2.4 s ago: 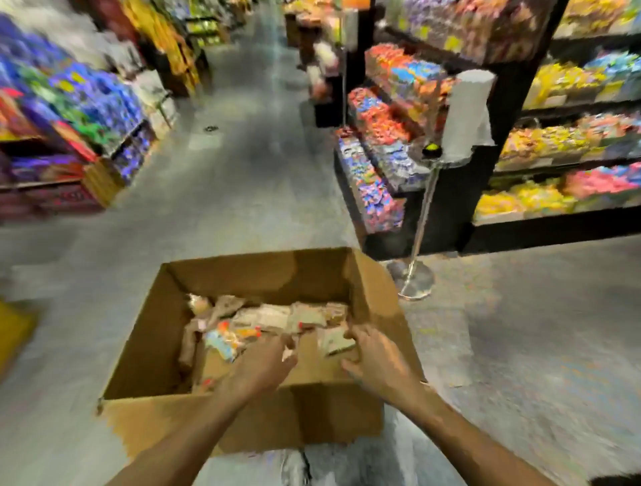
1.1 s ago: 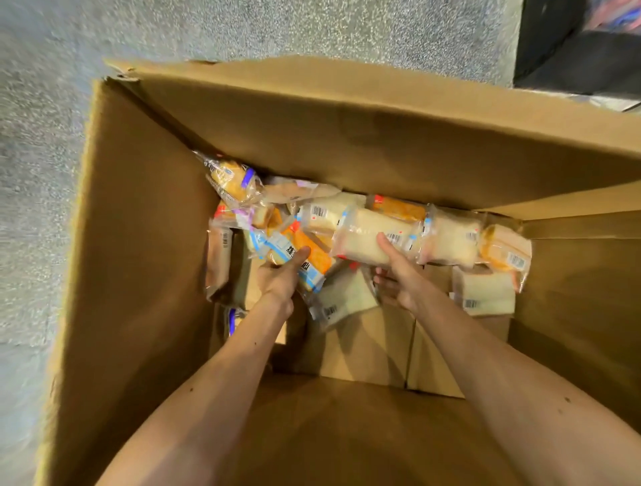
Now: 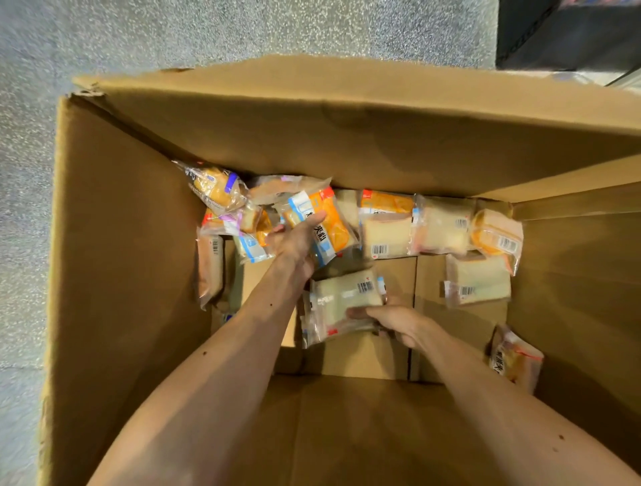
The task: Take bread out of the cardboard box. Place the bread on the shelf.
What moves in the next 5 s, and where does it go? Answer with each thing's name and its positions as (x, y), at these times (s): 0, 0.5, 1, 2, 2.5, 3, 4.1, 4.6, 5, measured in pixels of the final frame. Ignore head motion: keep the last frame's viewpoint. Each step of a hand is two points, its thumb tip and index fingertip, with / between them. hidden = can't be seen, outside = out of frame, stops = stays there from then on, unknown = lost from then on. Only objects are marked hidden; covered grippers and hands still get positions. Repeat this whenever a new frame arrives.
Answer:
blue-label sandwich bread pack: (319, 222) (333, 270) outside hidden hidden hidden hidden hidden hidden
blue-label sandwich bread pack: hidden (344, 229) (569, 477) hidden hidden hidden hidden hidden hidden
blue-label sandwich bread pack: (346, 298) (427, 313) outside hidden hidden hidden hidden hidden hidden
left hand: (329, 216)/(300, 222) (338, 261)/(335, 254) outside/(492, 449) unknown
right hand: (346, 316)/(354, 308) (416, 329)/(423, 312) outside/(602, 471) unknown

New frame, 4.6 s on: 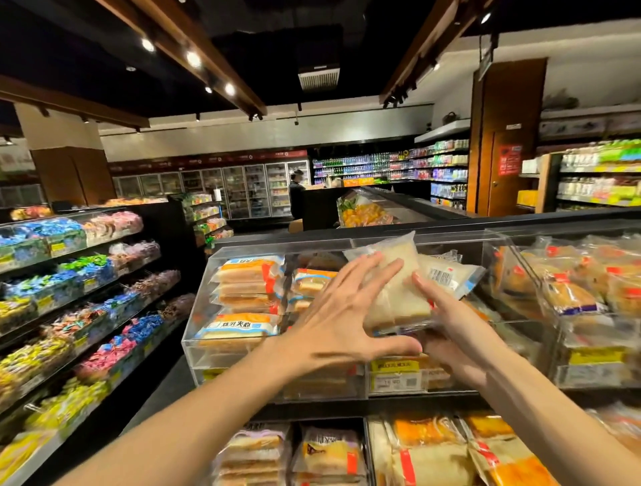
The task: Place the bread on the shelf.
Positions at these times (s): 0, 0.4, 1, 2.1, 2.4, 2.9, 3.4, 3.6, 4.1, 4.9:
blue-label sandwich bread pack: (395, 284) (326, 272) (322, 269) (318, 273) (318, 272) (309, 271) hidden hidden hidden hidden
blue-label sandwich bread pack: (451, 277) (411, 282) (420, 292) (392, 297) (389, 298) (371, 306) (306, 285) (314, 286) (316, 270) (314, 262)
blue-label sandwich bread pack: hidden (389, 314) (391, 325) (372, 328) (371, 328) (363, 335) (379, 296) (395, 294) (399, 295) (377, 287)
left hand: (414, 342)/(401, 259) (326, 288)/(322, 277) (319, 271)/(319, 284) (321, 286)/(327, 293) (326, 289)/(330, 292) (366, 344)/(365, 276) (295, 273)/(303, 287) (302, 285)/(304, 293) (330, 276)/(326, 276) (346, 256)/(348, 274)
right hand: (412, 275)/(394, 276) (411, 272)/(401, 280) (425, 286)/(421, 291) (396, 291)/(391, 291) (394, 288)/(388, 289) (364, 291)/(350, 291) (395, 286)/(386, 286) (412, 283)/(404, 283) (421, 283)/(414, 280) (389, 274)/(382, 266)

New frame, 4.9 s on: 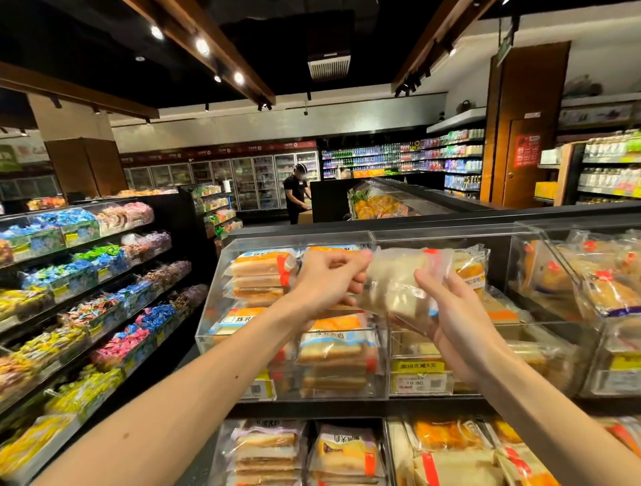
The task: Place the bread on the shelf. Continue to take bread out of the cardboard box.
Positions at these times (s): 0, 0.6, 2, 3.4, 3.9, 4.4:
blue-label sandwich bread pack: (403, 284) (274, 277) hidden hidden hidden hidden
left hand: (369, 250)/(370, 269) (265, 275)/(236, 248) unknown
right hand: (416, 270)/(408, 261) (289, 300)/(303, 267) outside unknown

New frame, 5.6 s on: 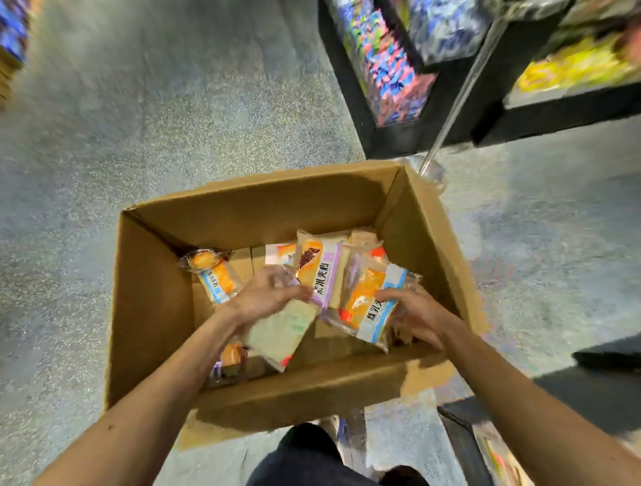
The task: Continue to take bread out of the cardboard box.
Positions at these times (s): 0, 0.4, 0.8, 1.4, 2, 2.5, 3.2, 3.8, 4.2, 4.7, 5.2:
purple-label sandwich bread pack: (281, 331) (604, 473) outside hidden hidden outside outside outside stops
blue-label sandwich bread pack: (371, 299) outside hidden hidden hidden hidden hidden hidden hidden hidden hidden
purple-label sandwich bread pack: (320, 269) outside hidden hidden hidden hidden hidden hidden hidden outside outside
left hand: (317, 289)/(298, 294) outside outside unknown
right hand: (372, 301)/(371, 287) outside unknown

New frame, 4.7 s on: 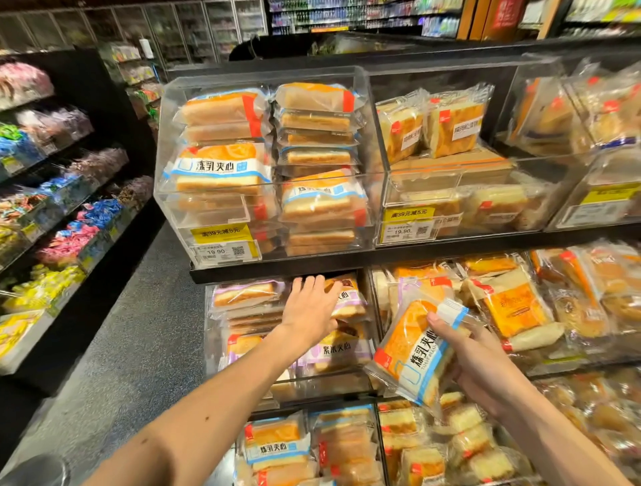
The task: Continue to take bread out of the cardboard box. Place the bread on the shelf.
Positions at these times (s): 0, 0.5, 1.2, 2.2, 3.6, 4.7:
blue-label sandwich bread pack: (419, 349) (409, 355) (391, 377) (400, 339) (310, 145) (310, 142)
purple-label sandwich bread pack: (340, 297) (342, 295) (324, 286) hidden hidden hidden
purple-label sandwich bread pack: (421, 293) (406, 296) (359, 312) (332, 290) (325, 282) hidden
left hand: (335, 316)/(337, 278) (317, 308)/(329, 289) (357, 332)/(362, 339) (340, 287)/(351, 307) (302, 153)/(308, 152) (67, 342)/(72, 307)
right hand: (428, 317)/(421, 317) (412, 325)/(405, 322) (389, 343)/(378, 346) (397, 305)/(388, 307) (326, 168)/(327, 153) (125, 363)/(143, 312)

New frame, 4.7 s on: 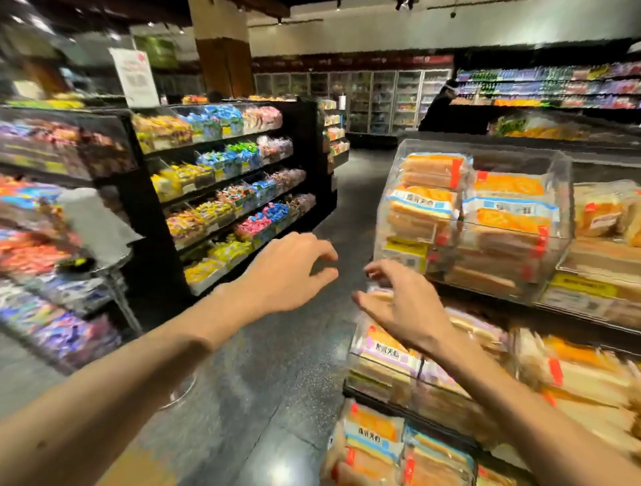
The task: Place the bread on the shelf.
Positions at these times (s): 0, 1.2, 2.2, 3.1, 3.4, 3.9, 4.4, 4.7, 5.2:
left hand: (338, 269)/(336, 255) outside outside outside outside outside outside outside outside
right hand: (352, 294)/(362, 273) outside outside outside outside outside outside outside outside

